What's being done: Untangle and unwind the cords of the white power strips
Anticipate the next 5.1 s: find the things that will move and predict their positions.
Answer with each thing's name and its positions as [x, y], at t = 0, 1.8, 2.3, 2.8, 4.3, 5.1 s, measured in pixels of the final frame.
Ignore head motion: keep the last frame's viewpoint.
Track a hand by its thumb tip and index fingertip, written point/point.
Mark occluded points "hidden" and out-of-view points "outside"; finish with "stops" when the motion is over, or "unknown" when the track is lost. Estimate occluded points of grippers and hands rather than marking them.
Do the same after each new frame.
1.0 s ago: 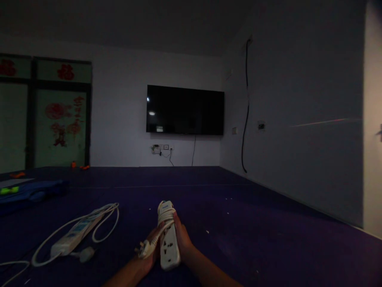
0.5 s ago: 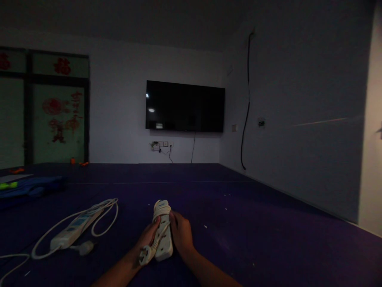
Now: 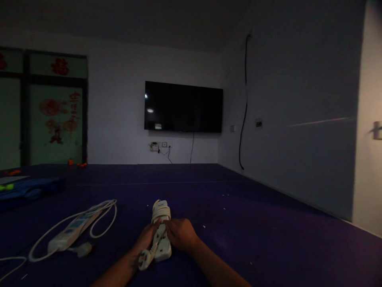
right hand: [167, 231]/[163, 225] [185, 210]/[182, 215] [181, 209]/[179, 220] [174, 215]/[174, 227] [182, 207]/[177, 217] [178, 209]/[172, 223]

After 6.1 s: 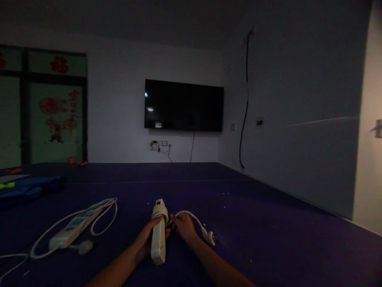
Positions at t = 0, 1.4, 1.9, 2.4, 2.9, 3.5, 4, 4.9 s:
left hand: [162, 217]/[166, 224] [165, 221]/[170, 222] [165, 221]/[169, 221] [165, 222]/[170, 220] [165, 217]/[171, 216] [163, 218]/[166, 225] [159, 215]/[165, 218] [162, 217]/[167, 219]
right hand: [171, 214]/[172, 226] [170, 214]/[171, 225] [171, 214]/[171, 224] [171, 213]/[172, 226] [180, 206]/[176, 216] [183, 207]/[178, 214] [171, 214]/[170, 221] [178, 209]/[176, 219]

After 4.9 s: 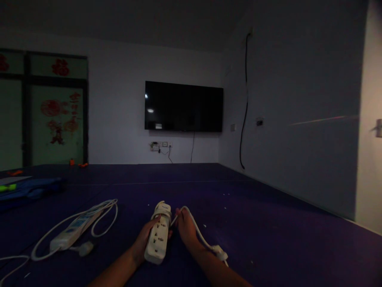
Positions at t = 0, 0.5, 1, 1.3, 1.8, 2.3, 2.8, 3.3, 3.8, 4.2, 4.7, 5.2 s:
white power strip with cord wound around it: [159, 234] [164, 239] stops
right hand: [178, 210]/[176, 220] [186, 208]/[182, 214] [179, 210]/[177, 218] [174, 221]/[174, 226] [174, 222]/[172, 222] stops

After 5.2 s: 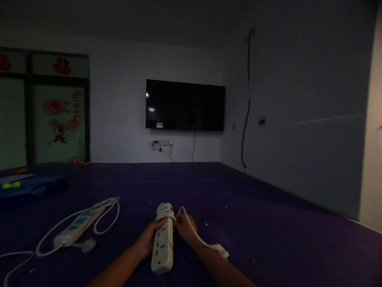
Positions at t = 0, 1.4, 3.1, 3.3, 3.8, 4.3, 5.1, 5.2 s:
left hand: [167, 220]/[172, 224] [167, 221]/[171, 225] [167, 220]/[171, 225] [167, 220]/[171, 225] [167, 220]/[172, 225] [167, 220]/[170, 226] [167, 220]/[168, 215] [167, 219]/[168, 213]

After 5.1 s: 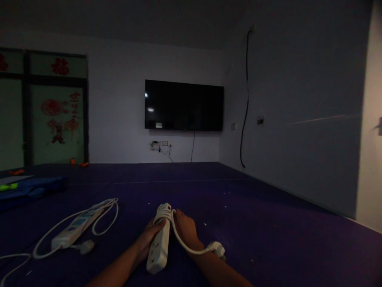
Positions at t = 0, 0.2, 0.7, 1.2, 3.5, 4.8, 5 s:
white power strip with cord wound around it: [160, 238] [159, 238] [159, 235] [156, 232] stops
left hand: [166, 221]/[167, 216] [166, 219]/[167, 213] [165, 219]/[170, 219] [159, 215]/[166, 219] [163, 217]/[167, 224] [161, 214]/[168, 219] [161, 212]/[168, 217]
right hand: [175, 219]/[174, 218] [176, 219]/[173, 217] [183, 216]/[180, 202] unknown

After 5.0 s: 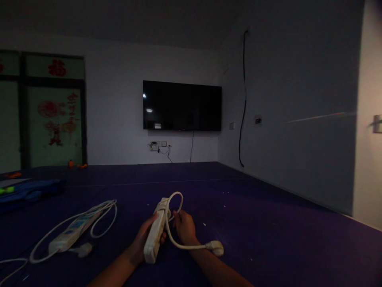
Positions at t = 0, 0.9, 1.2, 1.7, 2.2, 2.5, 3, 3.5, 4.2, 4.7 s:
left hand: [160, 213]/[167, 218] [161, 219]/[170, 224] [161, 220]/[170, 224] [159, 218]/[168, 221] [164, 220]/[170, 223] [163, 222]/[169, 226] [164, 223]/[169, 225] [159, 219]/[165, 221] [162, 221]/[169, 227] [158, 218]/[167, 224]
right hand: [174, 212]/[174, 222] [185, 206]/[181, 216] [183, 206]/[179, 216] [176, 209]/[173, 221] [185, 205]/[181, 216] [188, 205]/[184, 215] [190, 203]/[186, 213] [180, 207]/[177, 219] [198, 201]/[189, 201] [216, 200]/[202, 199]

